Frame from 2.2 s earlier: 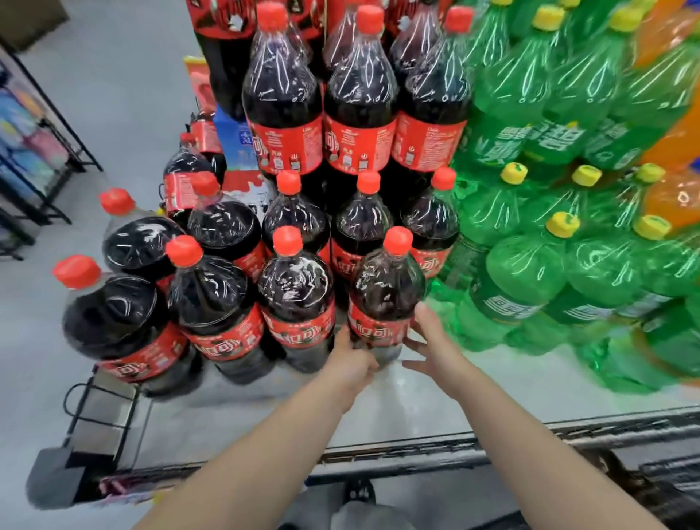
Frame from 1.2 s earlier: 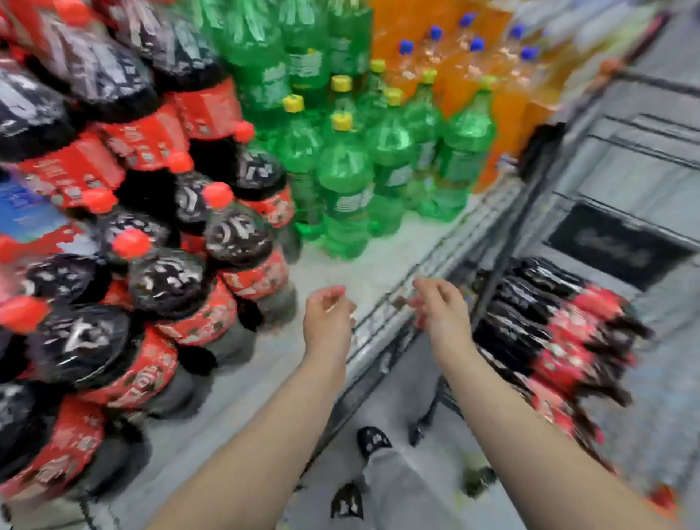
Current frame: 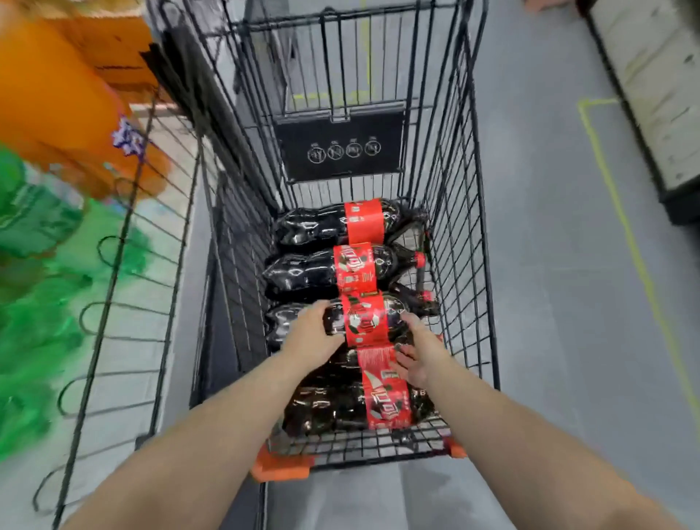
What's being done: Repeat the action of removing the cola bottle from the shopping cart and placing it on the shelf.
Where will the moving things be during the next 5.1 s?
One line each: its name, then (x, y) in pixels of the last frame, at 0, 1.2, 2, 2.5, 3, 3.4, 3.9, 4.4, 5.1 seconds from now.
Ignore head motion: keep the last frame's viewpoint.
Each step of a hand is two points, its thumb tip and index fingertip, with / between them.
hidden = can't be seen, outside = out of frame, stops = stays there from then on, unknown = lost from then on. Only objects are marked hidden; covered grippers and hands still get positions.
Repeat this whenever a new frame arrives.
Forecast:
black-capped cola bottle: (350, 320) (354, 310) outside hidden outside outside outside outside outside
left hand: (345, 332)/(326, 299) (383, 357)/(333, 324) outside unknown
right hand: (394, 314)/(401, 332) (323, 327)/(375, 225) unknown

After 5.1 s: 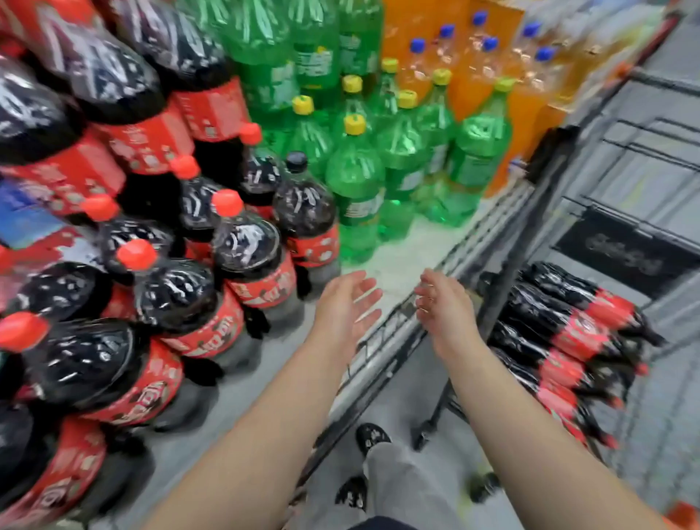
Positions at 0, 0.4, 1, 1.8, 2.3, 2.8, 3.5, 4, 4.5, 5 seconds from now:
red-capped cola bottle: (527, 422) (527, 422) (527, 422) (536, 424) (559, 410) (578, 356) (606, 381) (343, 452) (60, 507) (76, 519)
left hand: (363, 278)/(367, 275) (496, 354)/(503, 351) (575, 404)/(569, 395) (538, 429)/(544, 401) (555, 436)/(559, 388) (605, 390)/(571, 340) (671, 442)/(575, 383) (429, 493)/(304, 478) (163, 523)/(1, 516) outside
right hand: (422, 272)/(420, 279) (558, 390)/(558, 400) (629, 431)/(637, 432) (572, 451)/(579, 436) (593, 424)/(638, 398) (591, 344)/(606, 353) (674, 433)/(654, 342) outside/(406, 421) outside/(29, 485) outside/(64, 477)

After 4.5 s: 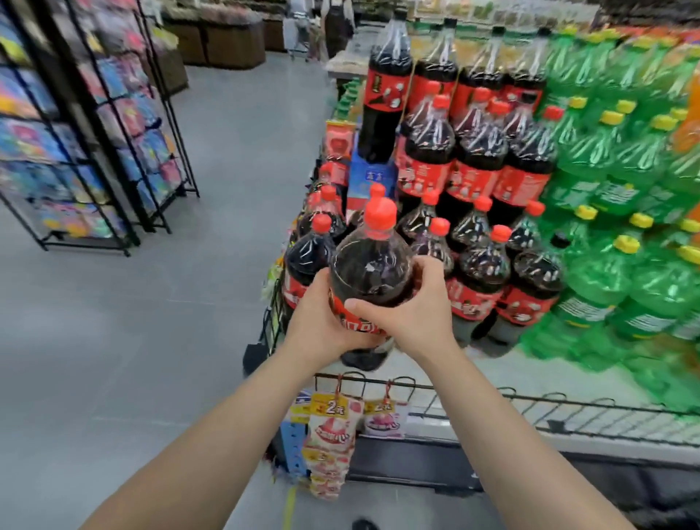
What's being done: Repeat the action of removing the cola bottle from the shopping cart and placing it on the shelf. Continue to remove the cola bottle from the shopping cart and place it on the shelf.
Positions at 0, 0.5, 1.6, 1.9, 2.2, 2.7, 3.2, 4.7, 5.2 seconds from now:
red-capped cola bottle: (370, 290) (322, 316) (300, 313) stops
red-capped cola bottle: outside outside outside outside outside outside outside outside (687, 451)
left hand: (386, 338)/(352, 275) (339, 348)/(300, 307) (305, 326)/(271, 288) (408, 367)/(404, 353) (545, 492)/(555, 484) outside outside outside outside/(655, 446)
right hand: (348, 304)/(399, 264) (305, 328)/(341, 292) (330, 299)/(326, 317) (427, 349)/(428, 357) (607, 489)/(613, 506) outside outside outside outside

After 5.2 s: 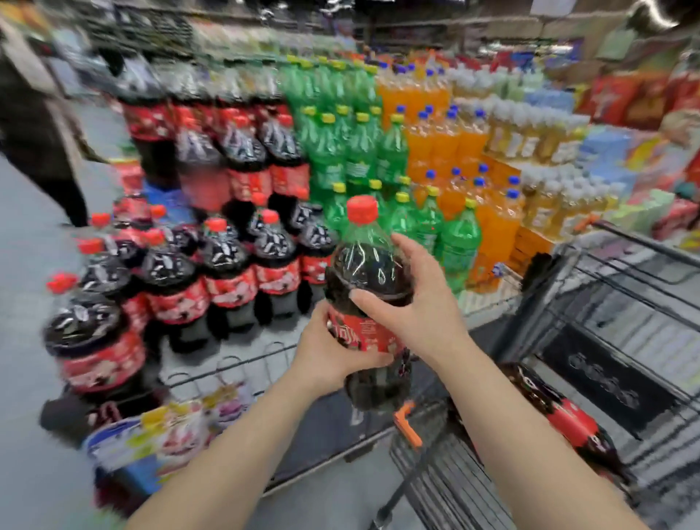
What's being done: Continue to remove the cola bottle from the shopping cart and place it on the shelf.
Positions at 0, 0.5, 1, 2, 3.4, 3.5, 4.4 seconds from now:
red-capped cola bottle: (370, 306) (213, 255) (206, 299) (196, 320) hidden hidden hidden
left hand: (389, 361)/(353, 311) (247, 301)/(211, 249) (236, 325)/(199, 307) (184, 346)/(173, 318) (433, 374)/(440, 359) (463, 389)/(471, 375) (530, 420)/(531, 397)
right hand: (343, 302)/(384, 232) (175, 274)/(208, 195) (192, 313)/(197, 257) (199, 330)/(214, 312) (482, 428)/(487, 431) (508, 439)/(510, 443) (578, 431)/(556, 450)

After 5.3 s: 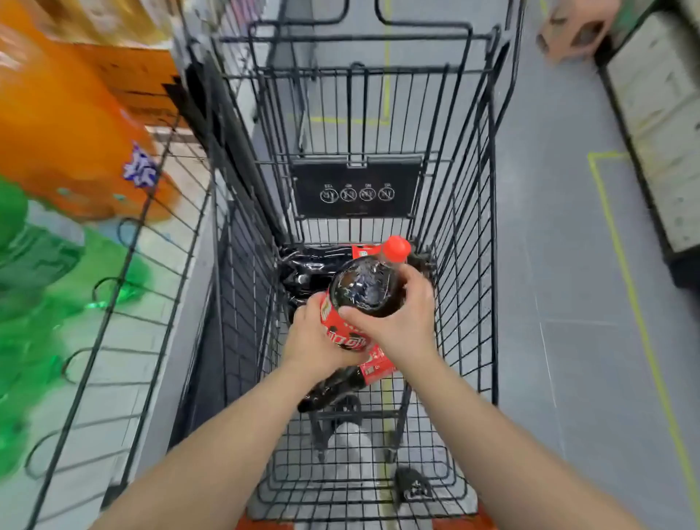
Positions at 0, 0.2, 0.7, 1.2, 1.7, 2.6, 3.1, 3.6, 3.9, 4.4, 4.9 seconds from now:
red-capped cola bottle: (355, 311) (358, 341) outside hidden hidden outside outside outside stops
left hand: (373, 357)/(334, 299) (399, 395)/(333, 335) outside unknown
right hand: (340, 312)/(387, 264) (339, 370)/(382, 268) unknown

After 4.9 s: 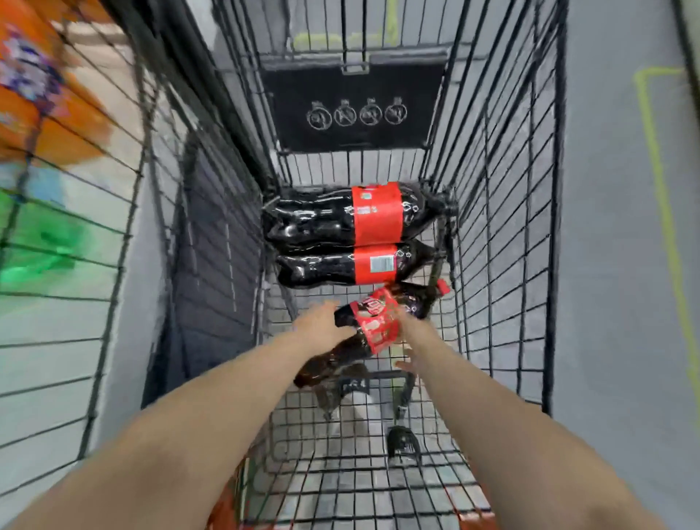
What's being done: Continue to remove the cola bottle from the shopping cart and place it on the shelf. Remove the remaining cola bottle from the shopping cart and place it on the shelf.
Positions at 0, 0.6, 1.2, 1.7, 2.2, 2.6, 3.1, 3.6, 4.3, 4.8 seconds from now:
red-capped cola bottle: (367, 330) (367, 340) (378, 436) hidden hidden hidden hidden hidden hidden hidden
left hand: (356, 329)/(339, 312) (373, 374)/(346, 331) (439, 485)/(332, 402) unknown
right hand: (381, 300)/(401, 321) (372, 308)/(398, 313) (364, 521)/(392, 344) unknown

